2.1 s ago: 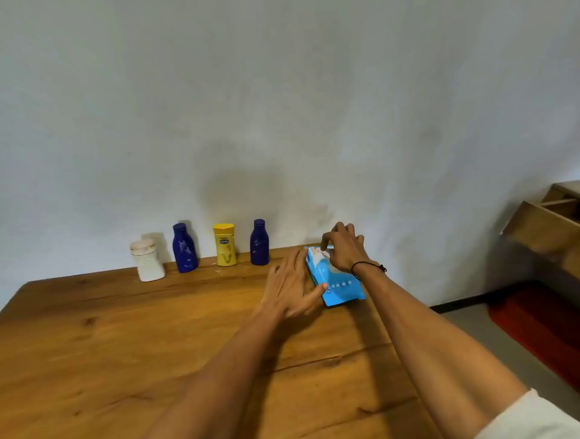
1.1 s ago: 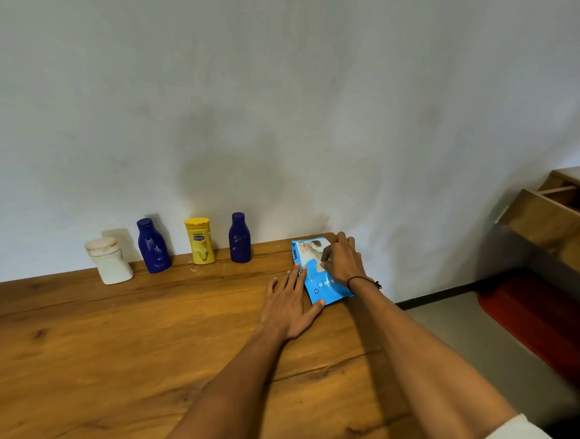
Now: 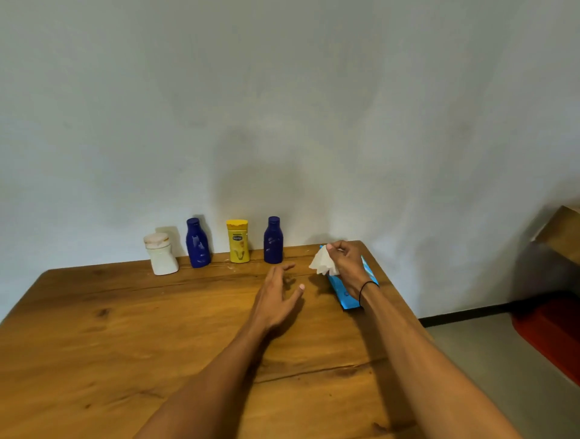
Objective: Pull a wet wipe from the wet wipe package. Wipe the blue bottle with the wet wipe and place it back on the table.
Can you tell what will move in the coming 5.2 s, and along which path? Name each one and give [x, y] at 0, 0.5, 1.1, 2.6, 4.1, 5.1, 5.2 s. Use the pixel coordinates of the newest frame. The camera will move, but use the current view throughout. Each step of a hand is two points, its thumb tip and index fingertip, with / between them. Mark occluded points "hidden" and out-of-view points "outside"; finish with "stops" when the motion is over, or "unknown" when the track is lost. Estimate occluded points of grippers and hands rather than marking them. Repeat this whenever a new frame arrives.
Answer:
white wet wipe: [324, 262] [298, 263] [299, 260] [224, 284] [208, 341] [210, 376] [212, 379]
dark blue bottle: [273, 242] [273, 242] [274, 254] [232, 313] [223, 344] [215, 343] [216, 345]
left hand: [304, 284]/[295, 261] [267, 217]/[275, 194] [271, 228]/[273, 219] [219, 264]/[226, 262] [213, 291]/[221, 287] [198, 296]/[210, 289] [198, 299]/[210, 292]
right hand: [328, 247]/[327, 250] [302, 244]/[304, 249] [297, 259]/[304, 244] [232, 295]/[225, 277] [220, 360]/[207, 342] [219, 395]/[209, 378] [222, 398]/[209, 381]

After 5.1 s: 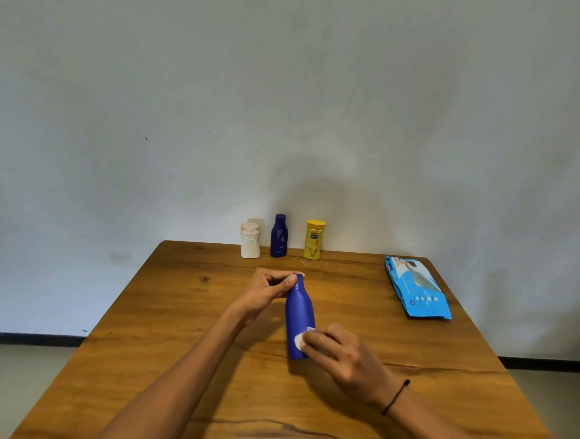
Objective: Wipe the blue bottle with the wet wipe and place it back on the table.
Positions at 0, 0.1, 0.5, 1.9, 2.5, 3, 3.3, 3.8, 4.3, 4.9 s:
white wet wipe: [303, 339] [304, 342] [301, 306] [305, 349] [325, 330] [328, 311] [341, 299] [297, 310] [310, 302] [302, 314]
dark blue bottle: [300, 319] [300, 320] [299, 324] [302, 329] [304, 317] [315, 306] [314, 296] [316, 292] [315, 294] [316, 299]
left hand: [296, 275]/[303, 273] [296, 277]/[302, 275] [294, 281]/[302, 281] [294, 288]/[300, 287] [288, 277]/[294, 270] [289, 300]/[290, 290] [286, 304]/[284, 286] [286, 307]/[281, 290] [284, 315]/[281, 301] [290, 326]/[283, 305]
right hand: [309, 356]/[302, 341] [310, 360]/[302, 343] [308, 317]/[303, 300] [317, 364]/[304, 349] [300, 342]/[317, 306] [325, 327]/[333, 303] [342, 320]/[344, 294] [306, 330]/[305, 310] [315, 315]/[312, 300] [307, 323]/[304, 312]

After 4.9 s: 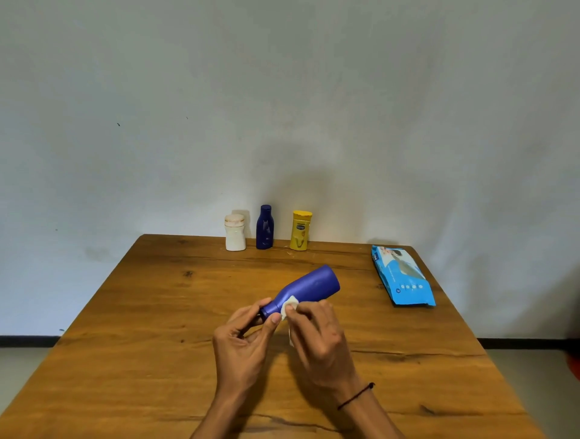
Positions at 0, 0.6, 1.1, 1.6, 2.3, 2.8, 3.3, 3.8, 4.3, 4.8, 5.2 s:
white wet wipe: [289, 307] [307, 288] [298, 287] [284, 318] [286, 319] [281, 329] [285, 330] [274, 302] [278, 312] [292, 316] [278, 333]
dark blue bottle: [304, 291] [298, 295] [291, 305] [281, 314] [285, 333] [278, 329] [275, 327] [280, 334] [276, 325] [273, 321] [264, 316]
left hand: [277, 320]/[269, 299] [276, 318]/[270, 296] [274, 322]/[270, 298] [268, 311]/[270, 289] [264, 310]/[270, 294] [255, 302]/[263, 288] [244, 302]/[251, 286] [259, 309]/[267, 294] [250, 303]/[255, 287] [240, 306]/[245, 289] [237, 304]/[239, 290]
right hand: [295, 316]/[292, 305] [312, 301]/[309, 293] [306, 309]/[298, 287] [287, 312]/[277, 290] [290, 317]/[286, 305] [285, 324]/[280, 305] [289, 325]/[283, 308] [275, 298]/[273, 314] [279, 311]/[278, 310] [296, 317]/[290, 315] [284, 338]/[275, 313]

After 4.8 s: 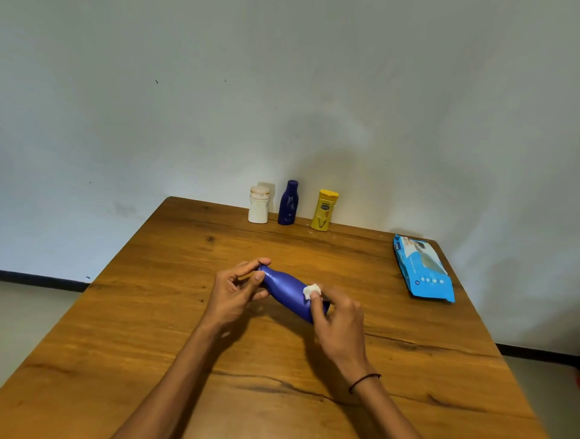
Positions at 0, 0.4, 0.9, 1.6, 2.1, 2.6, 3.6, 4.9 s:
white wet wipe: [312, 291] [297, 304] [283, 293] [296, 288] [290, 282] [283, 295] [301, 270] [278, 266]
dark blue bottle: [293, 293] [284, 287] [306, 291] [304, 285] [306, 284] [278, 294] [286, 269] [278, 250]
left hand: [262, 274]/[268, 259] [259, 272]/[262, 260] [283, 278]/[283, 267] [269, 269]/[269, 281] [269, 261]/[275, 280] [250, 261]/[253, 291] [274, 259]/[303, 259] [266, 242]/[287, 262]
right hand: [316, 292]/[310, 290] [302, 310]/[297, 285] [295, 293]/[291, 271] [301, 296]/[299, 283] [298, 292]/[295, 275] [284, 301]/[282, 281] [294, 269]/[297, 266] [285, 264]/[277, 261]

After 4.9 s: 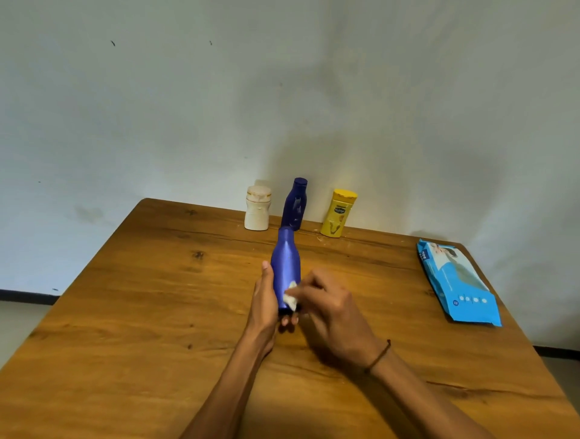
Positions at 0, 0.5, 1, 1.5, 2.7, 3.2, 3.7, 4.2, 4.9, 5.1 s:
white wet wipe: [290, 297] [303, 257] [304, 255] [288, 309] [317, 297] [312, 280] [292, 311] [314, 249] [318, 255] [307, 279]
dark blue bottle: [286, 271] [299, 273] [303, 278] [299, 268] [290, 274] [304, 279] [291, 272] [304, 280] [317, 290] [303, 279]
left hand: [271, 261]/[298, 284] [277, 264]/[318, 276] [290, 270]/[320, 285] [285, 268]/[317, 269] [312, 283]/[312, 282] [308, 272]/[313, 260] [290, 269]/[301, 268] [301, 276]/[325, 296] [315, 286]/[324, 301] [297, 276]/[311, 291]
right hand: [300, 295]/[289, 290] [312, 260]/[307, 250] [308, 268]/[307, 254] [291, 314]/[289, 300] [323, 292]/[321, 290] [321, 275]/[317, 276] [302, 307]/[292, 308] [322, 251]/[320, 245] [324, 261]/[324, 256] [313, 283]/[312, 277]

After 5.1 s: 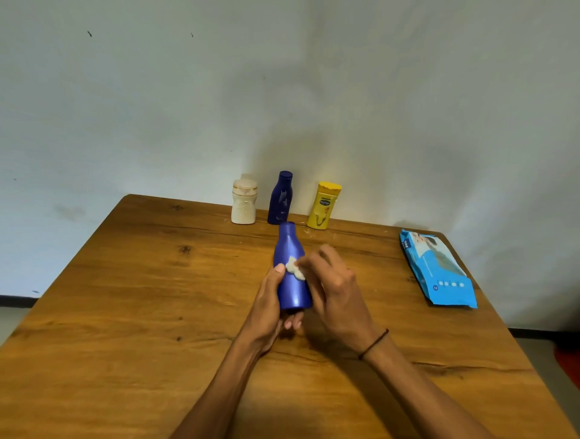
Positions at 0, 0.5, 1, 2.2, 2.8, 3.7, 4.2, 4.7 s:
white wet wipe: [295, 268] [304, 294] [310, 270] [295, 296] [280, 305] [307, 275] [291, 314] [311, 252]
dark blue bottle: [291, 269] [296, 272] [294, 275] [295, 280] [295, 274] [303, 283] [293, 271] [303, 285]
left hand: [285, 266]/[299, 281] [292, 268]/[304, 277] [284, 271]/[296, 263] [290, 270]/[303, 274] [284, 268]/[302, 280] [291, 270]/[310, 279] [277, 258]/[285, 244] [311, 283]/[309, 259]
right hand: [300, 272]/[299, 267] [316, 285]/[312, 278] [315, 270]/[309, 269] [295, 309]/[299, 291] [288, 309]/[287, 304] [318, 277]/[315, 274] [299, 315]/[295, 314] [313, 248]/[311, 246]

